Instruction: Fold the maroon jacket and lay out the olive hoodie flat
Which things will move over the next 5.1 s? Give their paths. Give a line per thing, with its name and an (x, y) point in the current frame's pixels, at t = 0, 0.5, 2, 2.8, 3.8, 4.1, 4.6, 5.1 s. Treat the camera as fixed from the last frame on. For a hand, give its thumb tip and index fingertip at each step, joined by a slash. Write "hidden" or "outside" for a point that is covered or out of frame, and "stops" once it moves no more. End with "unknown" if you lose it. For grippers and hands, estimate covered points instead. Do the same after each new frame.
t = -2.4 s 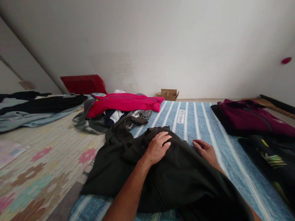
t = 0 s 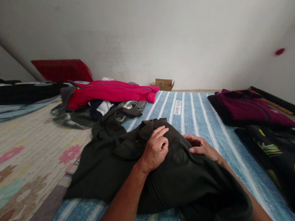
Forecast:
left hand: (165, 142)/(169, 147) (168, 143)/(171, 147) (165, 141)/(168, 146) (70, 152)/(113, 150) (151, 139)/(157, 136) (160, 140)/(164, 136) (156, 132)/(151, 134) (161, 135)/(156, 132)

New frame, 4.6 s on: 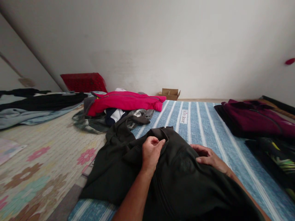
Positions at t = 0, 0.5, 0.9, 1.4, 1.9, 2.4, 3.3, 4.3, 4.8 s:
dark olive zip-up hoodie: (166, 178) (164, 178) (163, 179) (159, 179) (156, 181) (157, 180) (153, 182) (153, 178) (156, 164)
left hand: (165, 139)/(159, 140) (169, 141)/(164, 139) (168, 145)/(165, 140) (168, 144)/(165, 139) (161, 139)/(162, 137) (160, 140)/(161, 137) (155, 136)/(158, 137) (157, 140)/(154, 148) (158, 139)/(157, 145)
right hand: (198, 160)/(188, 147) (198, 160)/(188, 147) (201, 157)/(194, 146) (172, 154)/(165, 146) (177, 157)/(170, 153) (171, 157)/(169, 156) (166, 149)/(164, 148) (159, 135)/(156, 139) (140, 202)/(136, 206)

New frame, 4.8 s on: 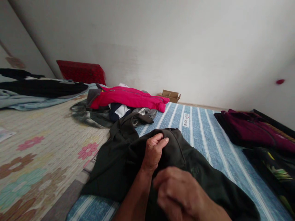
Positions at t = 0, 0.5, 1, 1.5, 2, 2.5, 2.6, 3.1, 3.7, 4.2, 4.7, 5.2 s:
dark olive zip-up hoodie: (167, 163) (167, 175) (165, 176) (164, 178) (164, 179) (164, 181) (163, 181) (165, 178) (169, 179) (166, 179) (179, 172) (187, 179)
left hand: (169, 139)/(167, 144) (171, 139)/(170, 142) (172, 139)/(170, 141) (172, 140)/(172, 139) (173, 141)/(172, 139) (176, 143)/(175, 141) (177, 143)/(177, 142) (181, 143)/(180, 137) (182, 147)/(180, 142) (180, 146)/(177, 146) (185, 150)/(181, 139) (181, 148)/(184, 142)
right hand: (163, 197)/(157, 202) outside (172, 189)/(167, 196) (176, 181)/(173, 189) (174, 179)/(171, 181) (174, 173)/(172, 164) (174, 172)/(172, 164) (173, 166)/(175, 162) (192, 155)/(193, 145) (194, 155)/(194, 157) (218, 144)/(218, 141) (203, 156)/(201, 151)

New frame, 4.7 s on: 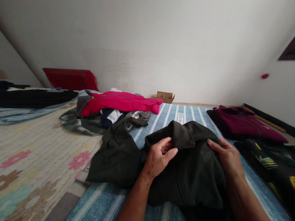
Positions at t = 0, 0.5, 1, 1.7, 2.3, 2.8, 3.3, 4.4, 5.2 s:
dark olive zip-up hoodie: (173, 172) (178, 178) (167, 177) (170, 161) (179, 166) (184, 168) (186, 167) (198, 133) (187, 142)
left hand: (177, 150)/(174, 139) (172, 148)/(177, 142) (176, 163)/(179, 150) outside/(194, 210) (179, 210)/(195, 211) (185, 205)/(184, 211) (174, 178)/(170, 182) (167, 92)/(165, 88) (169, 122)/(164, 120)
right hand: (207, 141)/(208, 138) (193, 154)/(191, 149) (186, 173)/(178, 164) (163, 152)/(156, 147) (195, 148)/(191, 152) (175, 150)/(166, 146) unknown

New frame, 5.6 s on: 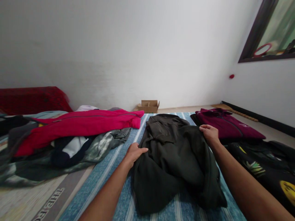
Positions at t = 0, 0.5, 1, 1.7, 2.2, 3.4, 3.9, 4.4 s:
dark olive zip-up hoodie: (175, 160) (176, 160) (174, 162) (176, 187) (174, 196) (178, 200) (176, 198) (175, 187)
left hand: (149, 149)/(142, 146) (152, 174)/(149, 167) (132, 165)/(139, 163) (115, 191)/(116, 183) (109, 220)/(113, 202) (111, 216)/(105, 214) (112, 179)/(112, 182) (138, 184)/(139, 175)
right hand: (197, 128)/(198, 127) (203, 149)/(202, 148) (218, 148)/(219, 149) (239, 201)/(230, 175) outside/(236, 193) outside outside unknown

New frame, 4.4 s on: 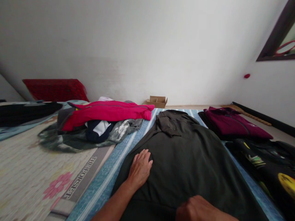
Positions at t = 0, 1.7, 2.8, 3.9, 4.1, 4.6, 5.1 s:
dark olive zip-up hoodie: (181, 167) (171, 147) (174, 152) (171, 138) (171, 136) (166, 137) (166, 138)
left hand: (150, 161)/(151, 155) (167, 135)/(164, 131) (153, 128)/(152, 127) (193, 130)/(193, 131) (190, 127)/(189, 126) (185, 122)/(185, 123) (189, 125)/(190, 125)

